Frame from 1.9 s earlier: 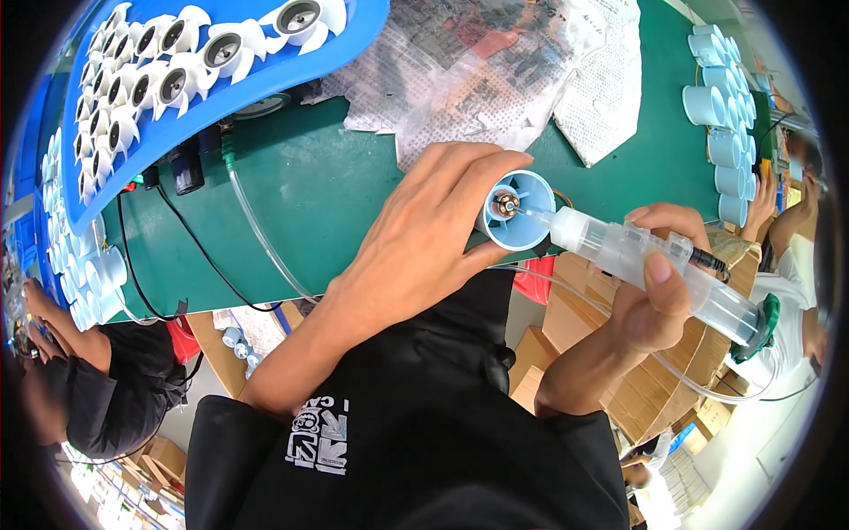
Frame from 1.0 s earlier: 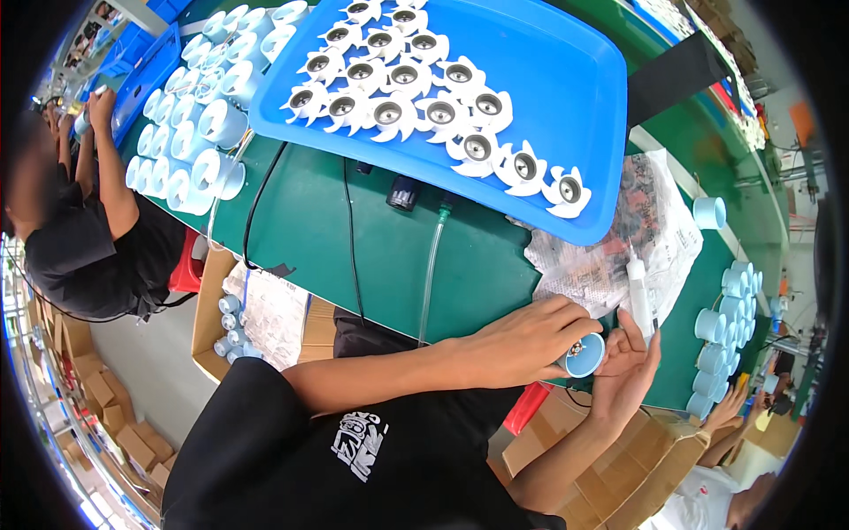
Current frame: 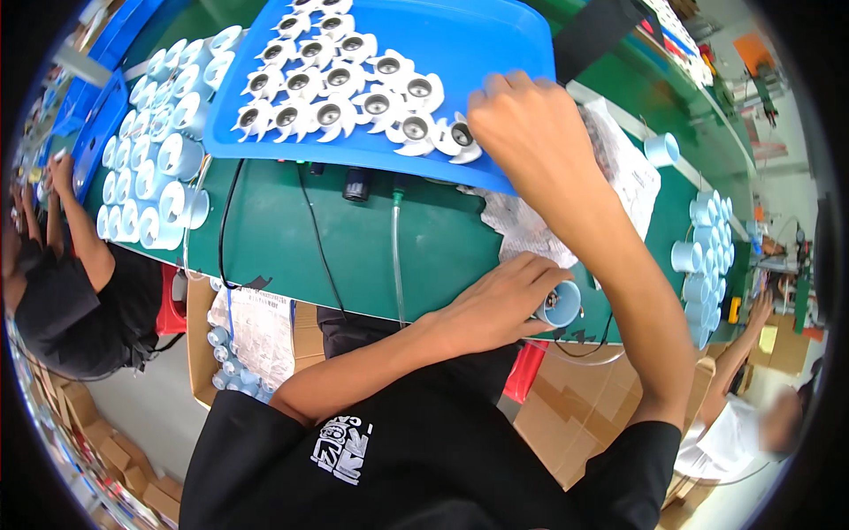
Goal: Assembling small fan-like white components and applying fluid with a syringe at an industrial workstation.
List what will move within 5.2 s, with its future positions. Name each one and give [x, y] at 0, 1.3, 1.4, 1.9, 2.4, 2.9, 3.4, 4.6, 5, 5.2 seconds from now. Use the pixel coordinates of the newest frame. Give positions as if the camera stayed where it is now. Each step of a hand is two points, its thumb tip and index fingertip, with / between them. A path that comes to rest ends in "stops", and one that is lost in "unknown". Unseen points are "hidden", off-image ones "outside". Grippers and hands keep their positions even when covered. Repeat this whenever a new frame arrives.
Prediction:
clear dispensing syringe: [610, 252] [610, 252] [610, 252] [610, 252] [610, 252] [610, 252] [610, 252] [610, 252] [631, 314] [621, 287]
light blue fan housing: [558, 303] [551, 301] [553, 301] [561, 294] [72, 149] hidden hidden hidden hidden hidden
light blue fan housing: hidden hidden hidden hidden hidden hidden [699, 316] [632, 273] [607, 356] [562, 367]
white fan impeller: hidden [548, 297] [547, 299] [565, 297] [72, 146] hidden hidden hidden hidden hidden
left hand: [547, 323]/[568, 276] [533, 321]/[567, 275] [534, 319]/[569, 273] [555, 334]/[571, 293] [90, 135]/[66, 140] [119, 130]/[109, 127] [94, 150]/[94, 130] [616, 292]/[628, 244] [594, 367]/[646, 324] [563, 378]/[607, 332]
right hand: [504, 124]/[506, 122] [558, 310]/[562, 304] [606, 316]/[598, 336] [618, 301]/[589, 319] [605, 291]/[576, 313] [594, 305]/[580, 320] [648, 313]/[636, 321] [612, 306]/[608, 276] [644, 307]/[639, 262] [650, 297]/[637, 266]

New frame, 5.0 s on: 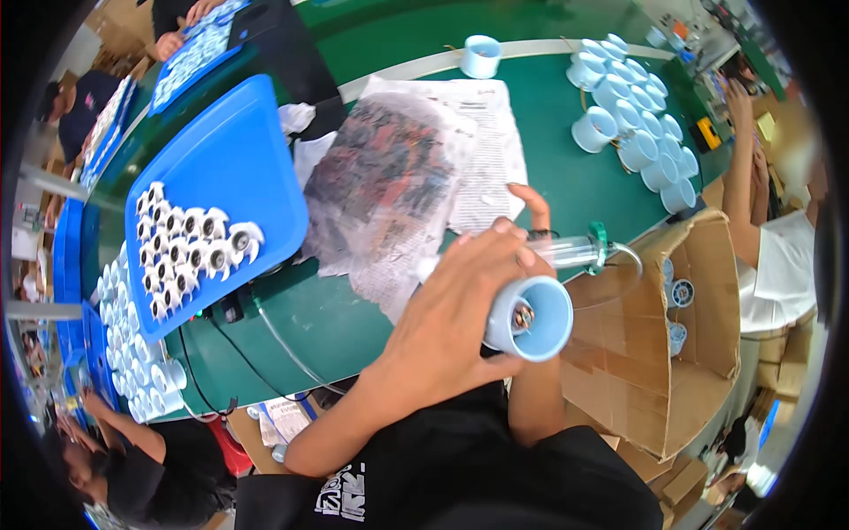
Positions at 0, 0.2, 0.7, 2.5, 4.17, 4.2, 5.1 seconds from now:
clear dispensing syringe: [533, 254] [515, 230] [529, 283] [522, 289] hidden hidden hidden
light blue fan housing: [529, 318] [482, 357] [448, 288] [453, 289] [455, 271] stops
white fan impeller: [243, 242] [243, 242] [243, 242] [243, 242] [238, 239] [246, 229] [265, 176]
left hand: [515, 341]/[527, 268] [485, 370]/[482, 308] [445, 313]/[424, 258] [441, 315]/[423, 260] [457, 303]/[428, 255] stops
right hand: [528, 244]/[509, 194] [554, 216]/[517, 195] [552, 286]/[528, 242] [535, 288]/[522, 250] [253, 252]/[249, 240] [254, 247]/[252, 233] [296, 185]/[282, 182]

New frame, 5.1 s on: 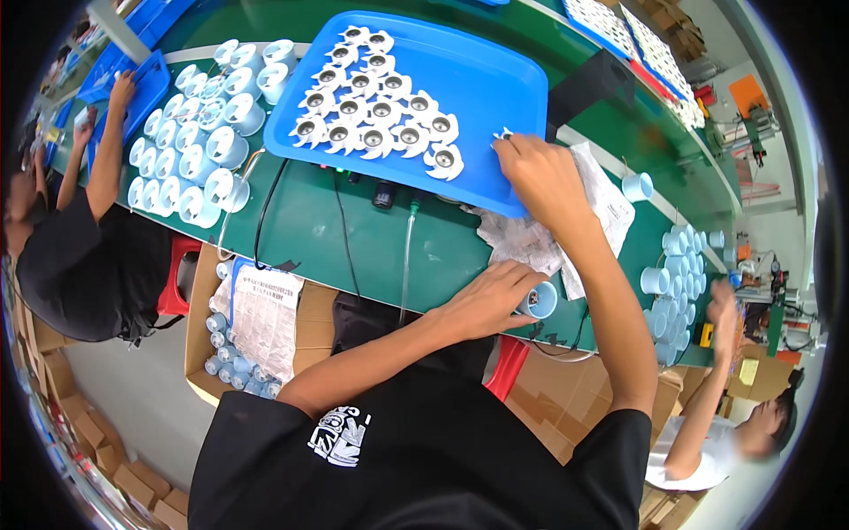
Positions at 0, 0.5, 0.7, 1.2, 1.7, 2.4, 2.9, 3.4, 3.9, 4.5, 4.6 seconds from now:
light blue fan housing: [537, 299] [534, 294] [537, 290] [531, 282] [529, 289] [534, 293] [547, 310] outside hidden hidden hidden
light blue fan housing: hidden hidden hidden hidden [654, 319] [654, 319] [654, 319] [654, 319] [654, 319] [652, 310] [647, 286]
white fan impeller: [504, 138] [503, 105] [510, 111] [532, 136] [544, 290] [532, 291] [544, 308] hidden hidden hidden hidden
left hand: [530, 318]/[546, 280] [527, 315]/[543, 276] [529, 309]/[545, 272] [528, 305]/[540, 261] [523, 309]/[540, 268] [523, 312]/[543, 271] [539, 329]/[555, 292] [227, 2]/outside [193, 41]/[206, 31] outside [385, 134]/[392, 117]
right hand: [514, 164]/[507, 151] [491, 134]/[494, 134] [477, 113]/[480, 115] [569, 156]/[561, 150] [563, 300]/[558, 299] [573, 302]/[565, 323] [587, 304]/[561, 325] [568, 298]/[551, 322] [555, 301]/[552, 320] [647, 310]/[646, 314] [637, 294]/[638, 297]

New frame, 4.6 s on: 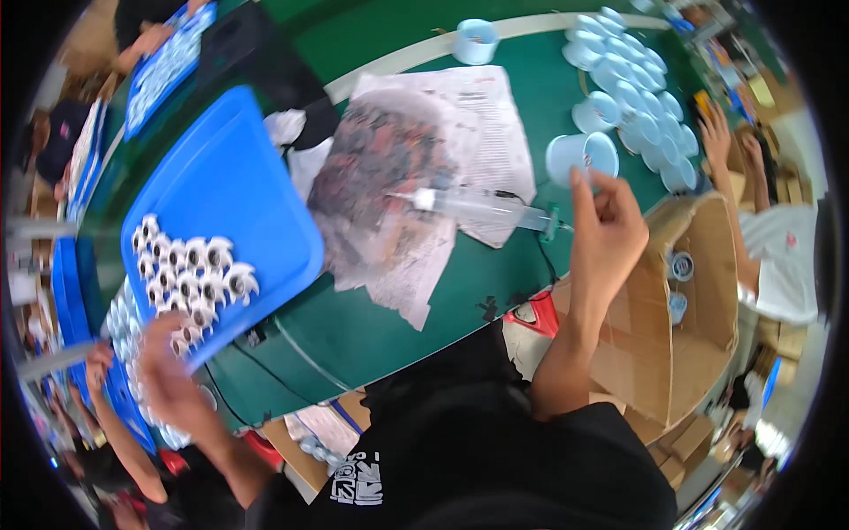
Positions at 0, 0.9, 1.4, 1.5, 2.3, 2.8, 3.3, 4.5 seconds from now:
clear dispensing syringe: [480, 209] [455, 214] [548, 202] [515, 210] [528, 287] [532, 287] [534, 289] [473, 205]
light blue fan housing: [581, 159] [540, 264] [441, 287] [440, 285] [444, 285] stops
left hand: [177, 350]/[175, 324] [563, 294]/[536, 232] [455, 305]/[430, 256] [452, 306]/[428, 256] [455, 305]/[433, 256] [455, 305]/[433, 256] [456, 308]/[435, 257] [470, 297]/[440, 252]
right hand: [577, 178]/[584, 177] [541, 248]/[520, 222] [601, 219]/[565, 172] [571, 243]/[531, 179] [528, 303]/[526, 252] [529, 303]/[528, 252] [531, 305]/[529, 254] [516, 185]/[493, 213]

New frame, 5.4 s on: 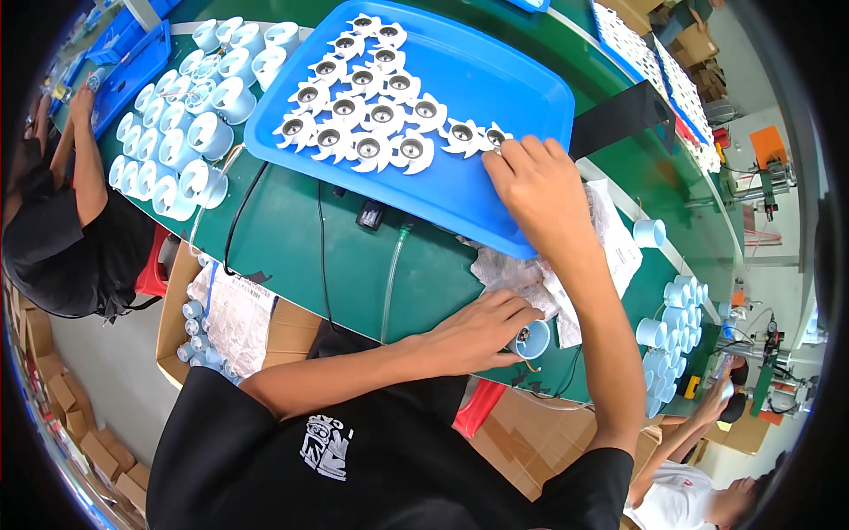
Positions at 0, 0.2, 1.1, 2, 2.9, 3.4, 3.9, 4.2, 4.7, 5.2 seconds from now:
light blue fan housing: [529, 338] [530, 338] [528, 337] [518, 339] [497, 290] [170, 34] hidden hidden hidden hidden
light blue fan housing: hidden hidden hidden [643, 377] [643, 377] [643, 377] [643, 377] [642, 377] [584, 362] [585, 324]
white fan impeller: [495, 138] [498, 131] [530, 154] [519, 337] [495, 288] [170, 26] hidden hidden hidden hidden
left hand: [520, 357]/[538, 315] [520, 357]/[539, 315] [515, 354]/[537, 315] [504, 354]/[534, 317] [489, 325]/[495, 271] [182, 39]/[172, 20] [163, 20]/[174, 9] [359, 242]/[363, 224] [560, 373]/[621, 336] [571, 352]/[583, 307]
right hand: [509, 179]/[505, 172] [504, 170]/[501, 166] [548, 176]/[556, 167] [550, 339]/[556, 334] [584, 348]/[556, 370] [572, 341]/[545, 361] [593, 352]/[577, 360] [631, 381]/[640, 387] [578, 381]/[590, 377] [576, 358]/[567, 332]

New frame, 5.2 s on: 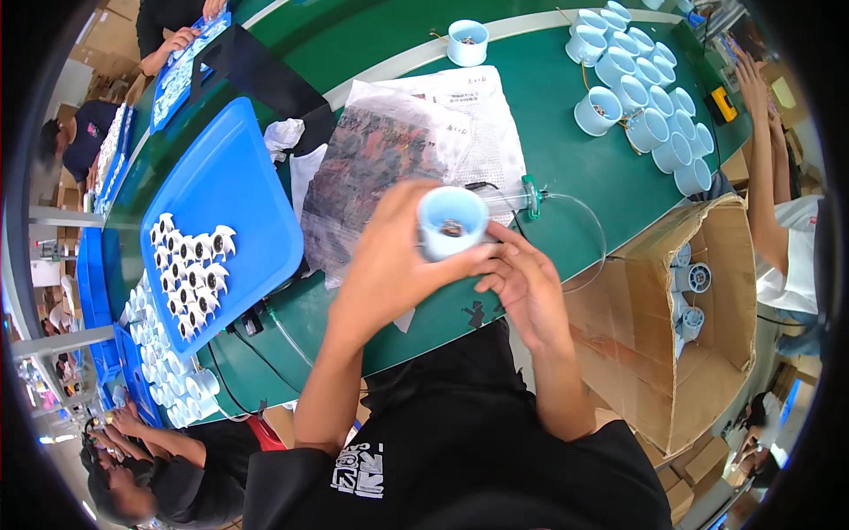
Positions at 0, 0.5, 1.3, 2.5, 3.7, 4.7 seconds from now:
clear dispensing syringe: [495, 203] [488, 250] [513, 289] [508, 297] [490, 182] hidden
light blue fan housing: [451, 223] [488, 333] [429, 288] hidden [435, 278] [436, 277]
white fan impeller: [222, 242] [222, 242] [222, 242] [222, 242] [222, 242] [222, 215]
left hand: [477, 258]/[448, 202] [486, 359]/[499, 289] [444, 305]/[419, 257] unknown
right hand: [515, 243]/[490, 224] [464, 254]/[452, 212] [506, 303]/[506, 252] [507, 319]/[510, 255] [545, 167]/[496, 203] [261, 230]/[253, 228]

